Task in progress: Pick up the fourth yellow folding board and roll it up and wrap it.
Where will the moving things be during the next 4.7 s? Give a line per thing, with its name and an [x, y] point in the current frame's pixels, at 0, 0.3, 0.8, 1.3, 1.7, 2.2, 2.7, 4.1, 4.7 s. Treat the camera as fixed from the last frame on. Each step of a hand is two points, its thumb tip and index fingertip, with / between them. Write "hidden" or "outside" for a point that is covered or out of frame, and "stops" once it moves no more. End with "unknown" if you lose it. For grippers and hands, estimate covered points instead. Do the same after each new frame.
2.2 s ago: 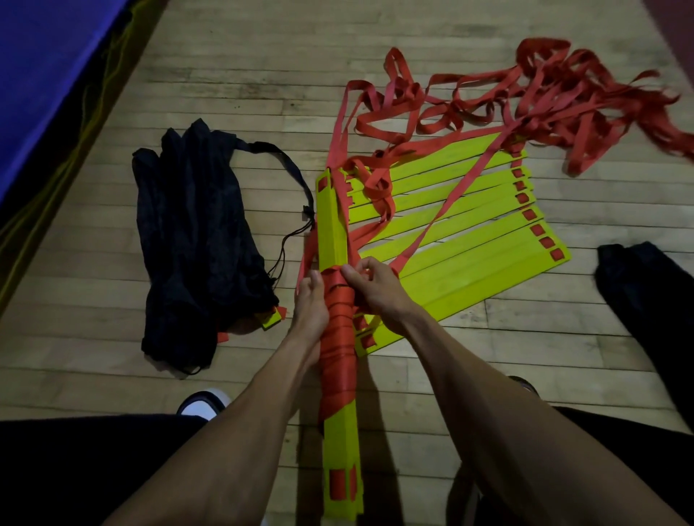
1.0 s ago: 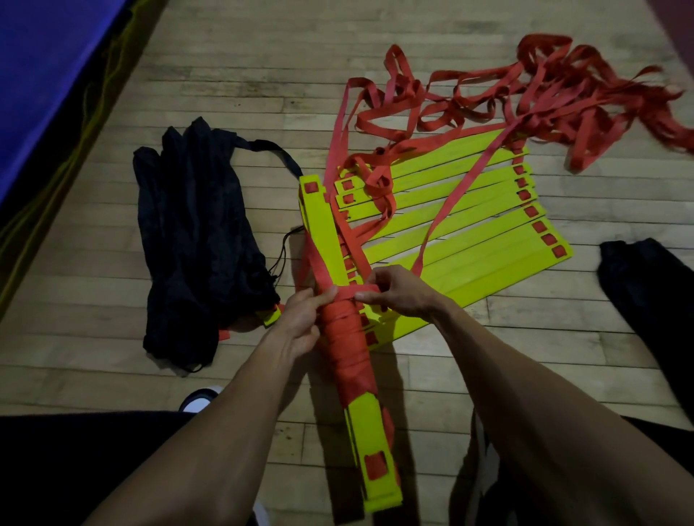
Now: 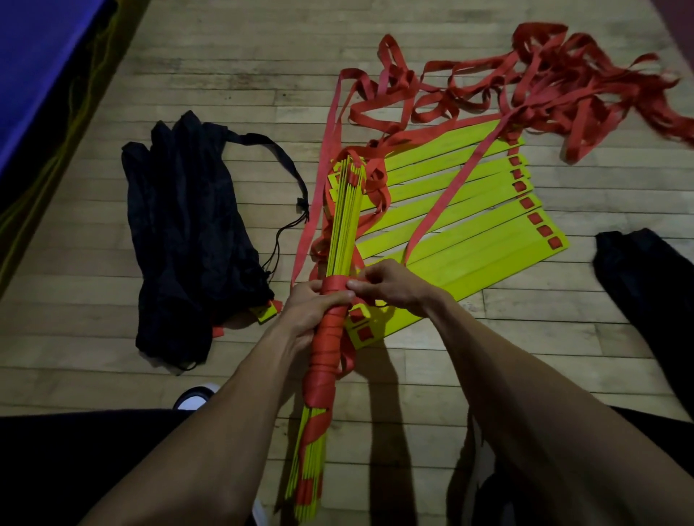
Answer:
yellow slat bundle with red straps (agility ladder): [329, 329] [334, 325] [334, 327] [325, 326] [341, 310] [330, 326] [331, 323] [338, 321] [339, 325]
left hand: [355, 298]/[348, 291] [342, 282]/[346, 279] [348, 261]/[353, 272] [346, 293]/[330, 280] [345, 284]/[350, 276] [328, 284]/[340, 273] [352, 273]/[347, 270] [353, 287]/[348, 286] [329, 267]/[338, 265]
right hand: [346, 283]/[363, 298] [356, 282]/[379, 303] [346, 260]/[362, 284] [356, 282]/[376, 289] [356, 273]/[382, 290] [348, 273]/[370, 291] [350, 268]/[377, 288] [351, 269]/[373, 287] [359, 269]/[378, 284]

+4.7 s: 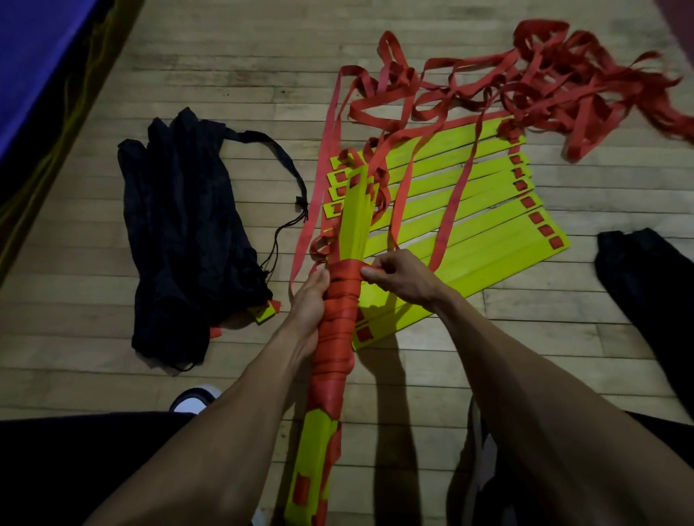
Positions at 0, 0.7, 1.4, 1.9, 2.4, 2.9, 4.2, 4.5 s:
yellow slat bundle with red straps (agility ladder): [338, 325] [335, 317] [331, 311] [337, 315] [337, 312] [337, 320] [333, 311] [333, 312]
left hand: [328, 267]/[337, 265] [343, 278]/[348, 280] [322, 267]/[327, 272] [352, 267]/[336, 271] [324, 263]/[341, 270] [363, 289]/[330, 262] [327, 260]/[335, 264] [322, 247]/[340, 259]
right hand: [358, 269]/[377, 284] [356, 263]/[373, 282] [367, 261]/[381, 281] [360, 253]/[374, 278] [360, 249]/[385, 276] [358, 246]/[385, 272] [364, 258]/[387, 277] [350, 258]/[364, 277]

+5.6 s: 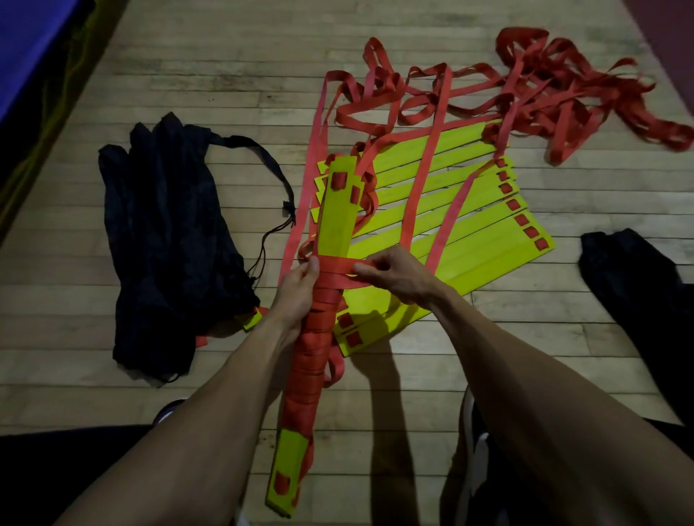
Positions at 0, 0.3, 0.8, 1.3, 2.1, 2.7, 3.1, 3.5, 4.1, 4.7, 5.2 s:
yellow slat bundle with red straps (agility ladder): [318, 323] [318, 319] [325, 326] [319, 332] [327, 335] [316, 331] [318, 337] [314, 339] [317, 340] [308, 337] [316, 339]
left hand: [317, 257]/[335, 266] [309, 246]/[330, 251] [353, 251]/[346, 263] [332, 267]/[334, 268] [349, 258]/[349, 270] [318, 252]/[336, 260] [342, 245]/[353, 268] [338, 260]/[341, 268] [324, 246]/[343, 258] [326, 254]/[337, 267] [328, 241]/[339, 258]
right hand: [348, 266]/[364, 286] [339, 260]/[357, 284] [341, 256]/[346, 280] [358, 268]/[372, 284] [339, 259]/[358, 283] [344, 264]/[360, 284] [336, 262]/[352, 286] [358, 266]/[368, 285] [337, 261]/[353, 279] [359, 259]/[373, 277] [349, 254]/[360, 274]

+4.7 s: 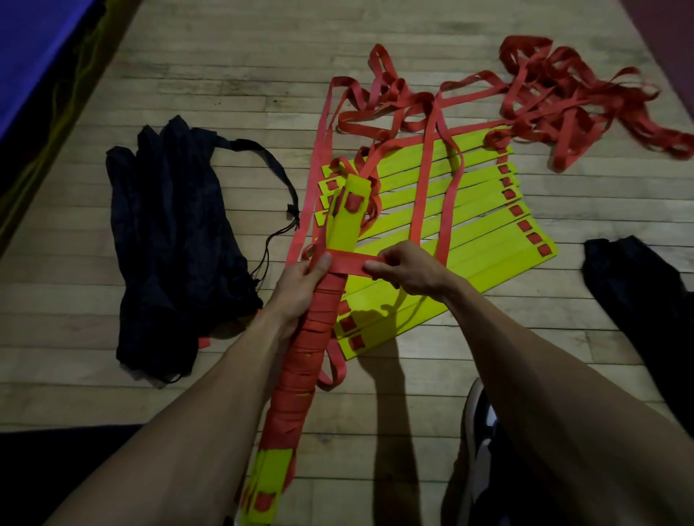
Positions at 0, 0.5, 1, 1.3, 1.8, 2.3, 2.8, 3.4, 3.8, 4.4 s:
left hand: [330, 258]/[341, 271] [332, 245]/[343, 261] [346, 258]/[348, 262] [334, 254]/[340, 260] [364, 270]/[352, 266] [338, 257]/[348, 263] [345, 237]/[359, 254] [338, 250]/[347, 258] [363, 244]/[353, 254] [341, 247]/[353, 262]
right hand: [363, 262]/[376, 280] [353, 257]/[364, 277] [356, 262]/[373, 282] [363, 260]/[375, 280] [347, 251]/[361, 276] [372, 255]/[384, 278] [352, 249]/[362, 268] [372, 250]/[385, 278] [352, 247]/[365, 275] [370, 249]/[387, 277]

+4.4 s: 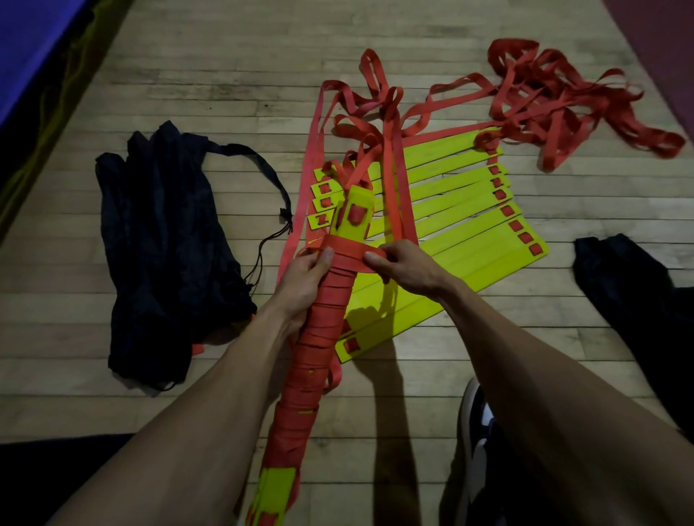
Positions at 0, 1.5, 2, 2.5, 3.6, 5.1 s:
yellow slat bundle with red straps (agility ladder): [314, 345] [318, 347] [316, 345] [319, 336] [312, 337] [328, 319]
left hand: [334, 251]/[346, 265] [345, 244]/[350, 254] [361, 260]/[320, 247] [324, 241]/[334, 259] [337, 258]/[334, 266] [341, 256]/[349, 259]
right hand: [363, 252]/[380, 279] [354, 250]/[363, 276] [352, 259]/[352, 282] [347, 249]/[358, 274] [341, 261]/[352, 289] [351, 265]/[366, 287]

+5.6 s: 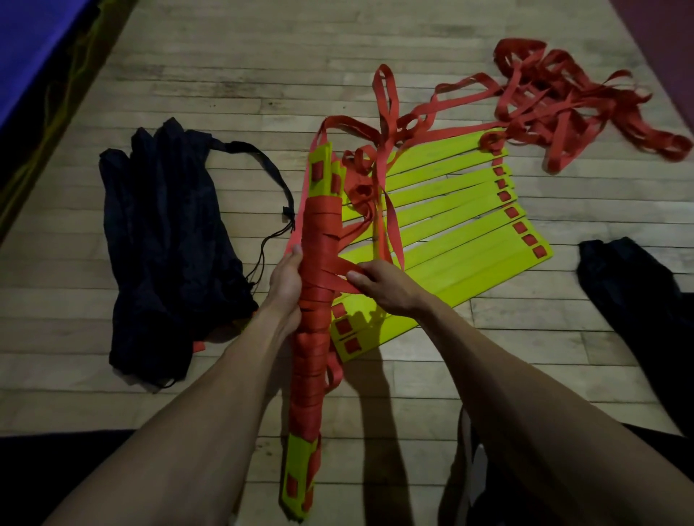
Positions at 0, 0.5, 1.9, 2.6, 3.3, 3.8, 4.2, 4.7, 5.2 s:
yellow slat bundle with red straps (agility ladder): [313, 317] [336, 315] [324, 308] [328, 303] [327, 295] [326, 298] [330, 290] [338, 293] [330, 287]
left hand: [297, 245]/[320, 253] [329, 233]/[333, 261] [341, 251]/[331, 255] [303, 250]/[313, 261] [339, 256]/[331, 250] [308, 251]/[333, 259] [320, 236]/[337, 246] [319, 237]/[334, 259] [319, 248]/[332, 254]
right hand: [345, 272]/[362, 290] [349, 264]/[357, 286] [336, 269]/[354, 293] [342, 274]/[350, 291] [353, 273]/[358, 292] [340, 275]/[353, 289] [333, 270]/[347, 282] [355, 274]/[361, 290] [347, 277]/[355, 291]

